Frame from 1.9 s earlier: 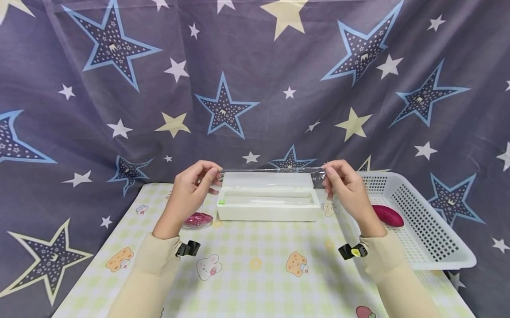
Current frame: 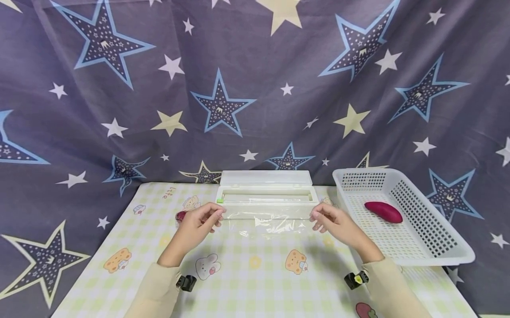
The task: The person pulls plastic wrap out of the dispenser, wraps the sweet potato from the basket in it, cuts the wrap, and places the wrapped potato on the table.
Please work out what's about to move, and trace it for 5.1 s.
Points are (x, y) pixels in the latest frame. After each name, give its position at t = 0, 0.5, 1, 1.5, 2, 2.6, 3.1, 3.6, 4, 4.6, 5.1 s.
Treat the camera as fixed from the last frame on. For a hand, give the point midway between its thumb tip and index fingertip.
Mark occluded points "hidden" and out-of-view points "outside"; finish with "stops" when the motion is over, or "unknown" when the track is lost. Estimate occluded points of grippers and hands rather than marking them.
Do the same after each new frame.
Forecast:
clear plastic wrap sheet: (268, 218) (269, 229) (268, 237) (268, 243) (268, 247) (268, 251) stops
left hand: (218, 211) (219, 229) (220, 242) (222, 257) (221, 266) (224, 265) (226, 252) (226, 239) (228, 237) (236, 236) (241, 235)
right hand: (306, 214) (305, 230) (302, 242) (302, 259) (302, 263) (297, 262) (300, 253) (304, 236) (316, 220) (341, 198) (359, 188)

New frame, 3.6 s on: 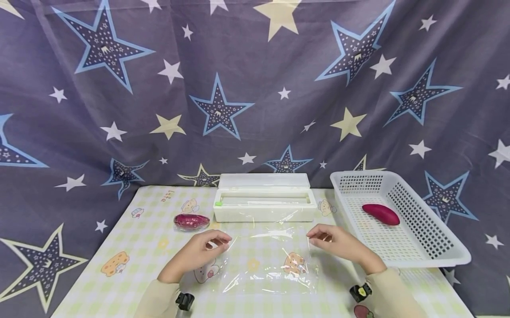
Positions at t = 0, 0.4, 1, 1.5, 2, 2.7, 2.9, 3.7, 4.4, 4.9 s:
purple sweet potato: (381, 214) (381, 214) (381, 214) (381, 214) (381, 214) (381, 214) (381, 214) (379, 213) (378, 212) (373, 204)
left hand: (224, 241) (226, 240) (234, 238) (239, 238) (246, 238) (255, 238) (258, 239) (273, 242) (277, 241) (277, 239)
right hand: (302, 238) (314, 222) (338, 200) (356, 190) (365, 192) (375, 204) (376, 205) (375, 212) (373, 212) (370, 203)

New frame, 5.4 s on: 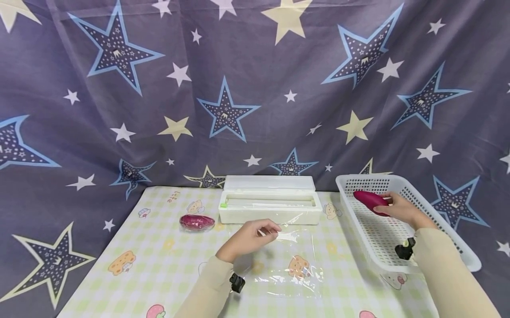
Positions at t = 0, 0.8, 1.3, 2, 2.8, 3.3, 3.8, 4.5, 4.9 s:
purple sweet potato: (372, 201) (348, 195) (327, 205) (306, 221) (285, 234) (279, 236) (277, 249) (273, 269) (273, 271)
left hand: (273, 232) (265, 228) (267, 229) (272, 226) (275, 231) (269, 233) (265, 246) (262, 266) (261, 268)
right hand: (369, 201) (344, 196) (324, 205) (304, 221) (283, 234) (283, 237) (281, 249) (276, 268) (275, 269)

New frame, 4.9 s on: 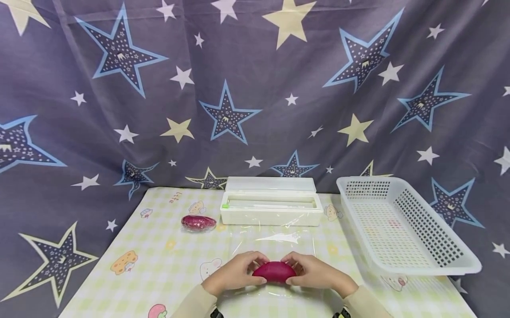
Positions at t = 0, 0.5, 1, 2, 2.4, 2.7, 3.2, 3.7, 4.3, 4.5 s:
clear plastic wrap sheet: (274, 252) (274, 252) (274, 252) (274, 252) (274, 255) (274, 254) (274, 251) (275, 246) (274, 238) (273, 236)
purple sweet potato: (274, 272) (275, 273) (273, 274) (273, 274) (273, 274) (273, 274) (274, 271) (274, 265) (273, 254) (272, 252)
left hand: (262, 269) (260, 268) (250, 267) (239, 292) (239, 287) (241, 282) (246, 271) (247, 260) (247, 247) (247, 246)
right hand: (277, 271) (277, 269) (286, 270) (296, 293) (296, 291) (295, 285) (289, 271) (290, 260) (287, 247) (286, 245)

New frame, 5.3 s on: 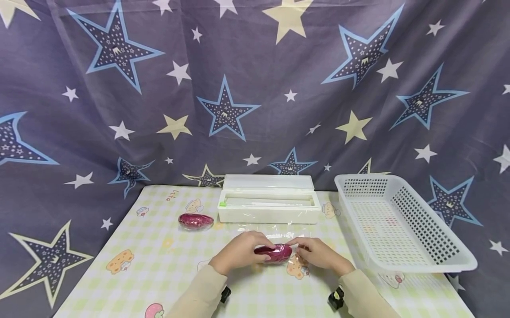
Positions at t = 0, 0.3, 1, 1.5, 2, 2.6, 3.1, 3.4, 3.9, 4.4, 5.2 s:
clear plastic wrap sheet: (275, 238) (273, 237) (270, 238) (270, 239) (270, 237) (270, 233) (270, 230) (270, 230) (270, 229) stops
purple sweet potato: (273, 253) (272, 251) (271, 258) (271, 260) (271, 255) (270, 249) (268, 246) (269, 244) (270, 239) (269, 236) (269, 231)
left hand: (266, 251) (263, 250) (262, 257) (262, 258) (262, 249) (256, 244) (262, 245) (263, 245) (263, 240) (263, 235) (261, 229)
right hand: (284, 245) (286, 245) (272, 257) (271, 261) (270, 251) (268, 242) (268, 237) (268, 235) (268, 237) (269, 235) (268, 230)

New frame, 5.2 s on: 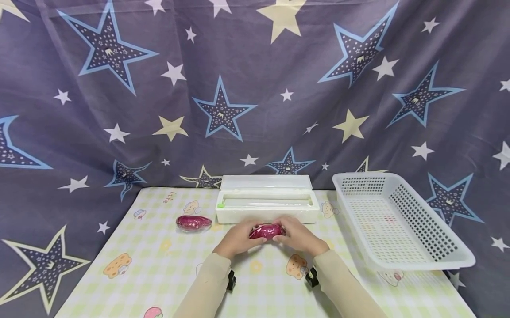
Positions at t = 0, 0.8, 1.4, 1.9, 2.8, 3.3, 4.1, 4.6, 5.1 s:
left hand: (260, 230) (261, 227) (261, 223) (261, 223) (261, 226) (257, 223) (219, 205) stops
right hand: (267, 231) (266, 224) (275, 222) (277, 221) (300, 204) stops

